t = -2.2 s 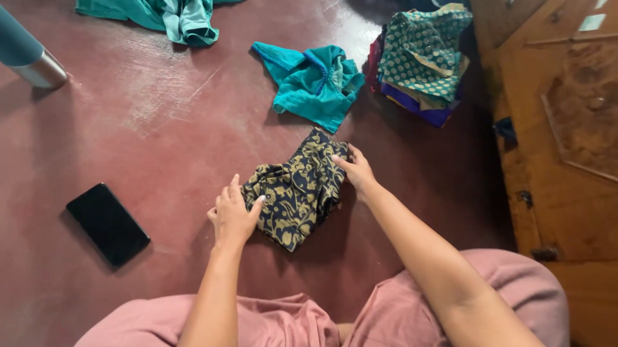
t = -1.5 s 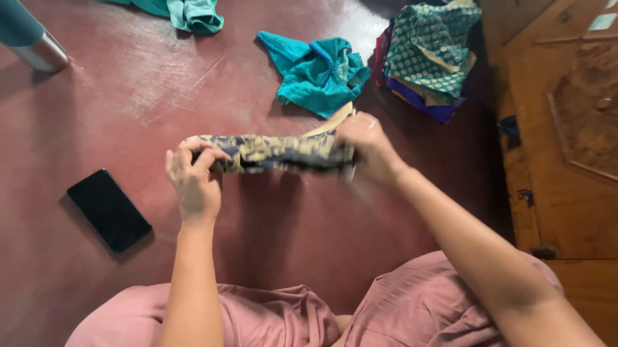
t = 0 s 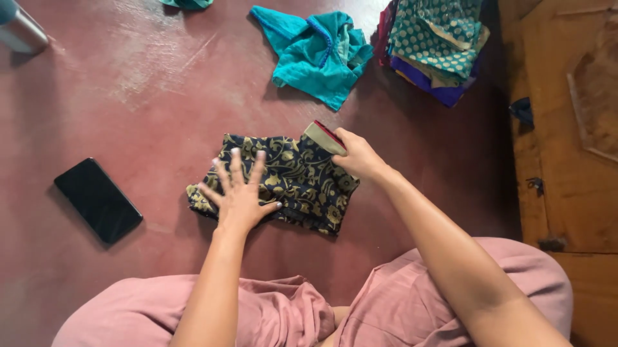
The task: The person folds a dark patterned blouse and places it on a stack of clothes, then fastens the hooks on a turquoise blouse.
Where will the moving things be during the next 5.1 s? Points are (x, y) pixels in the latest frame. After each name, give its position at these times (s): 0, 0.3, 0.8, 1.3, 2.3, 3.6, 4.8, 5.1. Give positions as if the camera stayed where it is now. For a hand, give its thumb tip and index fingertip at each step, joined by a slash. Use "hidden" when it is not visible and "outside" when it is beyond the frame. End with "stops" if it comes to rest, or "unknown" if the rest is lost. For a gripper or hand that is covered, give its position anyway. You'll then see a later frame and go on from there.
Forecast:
dark blouse with gold floral pattern: (282, 181) (273, 182) (267, 185) (265, 183) (262, 182) (259, 187) (283, 201) (279, 178)
left hand: (279, 208)/(254, 152) (295, 216)/(307, 184) (262, 170)/(265, 155) (264, 173)/(252, 155) (265, 171)/(263, 166) (264, 181)/(251, 153) (236, 210)/(222, 178) (239, 210)/(232, 178)
right hand: (335, 157)/(335, 143) (323, 162)/(317, 139) (283, 186)/(281, 164) (287, 189)/(288, 178) (274, 179)/(284, 173) (265, 199)/(267, 163) (304, 187)/(258, 182) (270, 188)/(250, 177)

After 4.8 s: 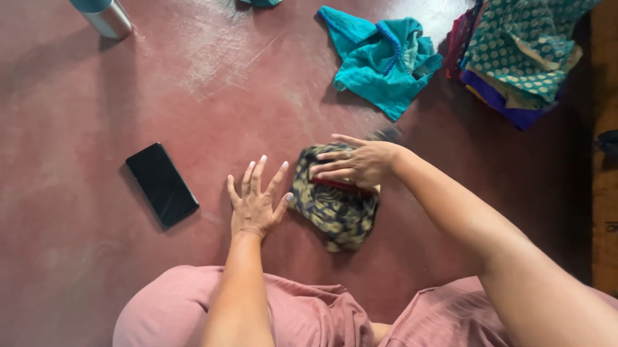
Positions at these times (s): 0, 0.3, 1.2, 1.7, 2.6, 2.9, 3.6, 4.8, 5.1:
dark blouse with gold floral pattern: (336, 195) (337, 171) (338, 167) (334, 167) (340, 162) (341, 163) (337, 169) (519, 46) (510, 50)
left hand: (292, 196)/(283, 164) (294, 198)/(292, 166) (295, 158)/(287, 147) (303, 165)/(302, 140) (306, 167)/(303, 140) (307, 165)/(300, 135) (310, 162)/(286, 132) (348, 143)/(332, 103) (343, 145)/(328, 106)
right hand: (360, 183)/(316, 173) (328, 179)/(311, 166) (306, 181)/(310, 157) (321, 152)/(323, 120) (316, 153)/(328, 121) (320, 152)/(330, 119) (343, 157)/(366, 134) (539, 44)/(550, 30) (531, 27)/outside

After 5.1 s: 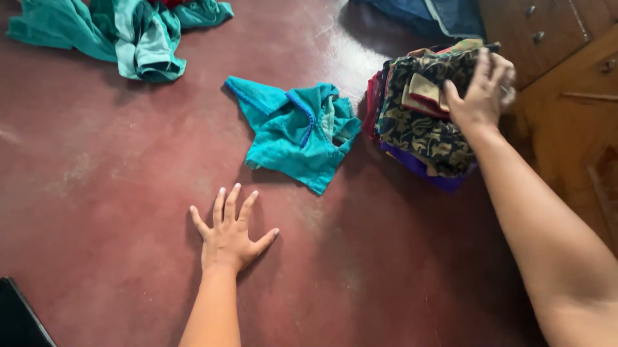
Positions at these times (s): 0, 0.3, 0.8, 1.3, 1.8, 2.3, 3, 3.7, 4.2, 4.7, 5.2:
dark blouse with gold floral pattern: (432, 108) (429, 106) (457, 107) stops
turquoise blouse with blue trim: (299, 131) (299, 131) (299, 131) (303, 143) (296, 169) (266, 232) (207, 146) (282, 260) (302, 272) (296, 275) (263, 274)
left hand: (276, 234)/(252, 190) (277, 230)/(255, 192) (278, 225)/(259, 191) (281, 217)/(251, 184) (222, 239)/(221, 239) (168, 261)/(239, 228) outside (179, 243)/(183, 224) (189, 310)/(198, 276) (222, 280)/(226, 262) (174, 266)/(163, 235)
right hand: (445, 85)/(486, 48) (410, 84)/(434, 66) (320, 144)/(329, 105) (298, 199)/(286, 184) (291, 270)/(262, 252) (299, 290)/(286, 254) (426, 130)/(428, 87) (318, 292)/(317, 233) (356, 310)/(325, 259) (311, 304)/(319, 281) (327, 280)/(325, 269)

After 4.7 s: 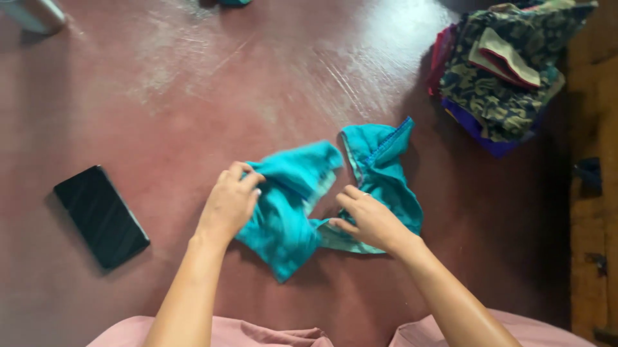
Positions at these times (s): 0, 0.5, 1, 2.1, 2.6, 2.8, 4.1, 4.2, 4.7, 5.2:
turquoise blouse with blue trim: (323, 198) (297, 192) (299, 187) (290, 204) (290, 207) (289, 202) stops
left hand: (259, 193)/(263, 179) (223, 174)/(216, 146) (280, 218)/(278, 202) (278, 208)/(274, 198) (286, 196)/(282, 194) (244, 167)/(243, 167) (309, 202)/(311, 202) stops
right hand: (331, 223)/(340, 207) (346, 207)/(347, 198) (321, 230)/(339, 217) (323, 206)/(322, 198) (322, 213)/(319, 204) (349, 202)/(346, 194) (321, 208)/(318, 201) stops

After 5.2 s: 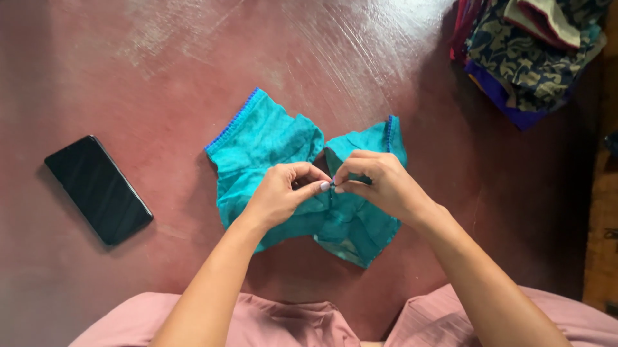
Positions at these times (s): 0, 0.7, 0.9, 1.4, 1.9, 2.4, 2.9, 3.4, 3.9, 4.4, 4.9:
left hand: (326, 186)/(327, 185) (326, 186)/(326, 184) (325, 185)/(325, 183) (322, 191)/(321, 192) (318, 188)/(314, 188) (318, 186)/(315, 179) (318, 185)/(315, 177) (319, 185)/(315, 177) (316, 185)/(316, 176) (284, 161)/(275, 134) (189, 146)/(184, 124)
right hand: (339, 189)/(341, 182) (339, 187)/(343, 178) (338, 184)/(342, 176) (340, 184)/(343, 176) (329, 198)/(333, 185) (333, 185)/(333, 181) (333, 186)/(333, 178) (330, 187)/(330, 180) (330, 189)/(331, 184) (329, 212)/(343, 199) (405, 162)/(399, 141)

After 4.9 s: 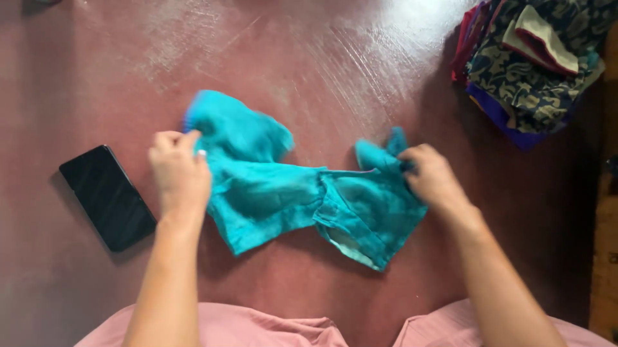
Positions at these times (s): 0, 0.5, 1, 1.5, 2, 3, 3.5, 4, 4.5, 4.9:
turquoise blouse with blue trim: (309, 189) (303, 168) (305, 183) stops
left hand: (201, 154)/(198, 134) (290, 222)/(288, 195) (268, 227)/(274, 221) (311, 228)/(303, 167) (328, 230)/(315, 169) stops
right hand: (407, 177)/(401, 157) (343, 202)/(351, 186) (383, 207)/(369, 197) (331, 205)/(335, 192) (331, 192)/(335, 187) (334, 183)/(333, 177) (327, 189)/(323, 177) (330, 187)/(327, 178) (335, 191)/(325, 180) (340, 193)/(330, 178)

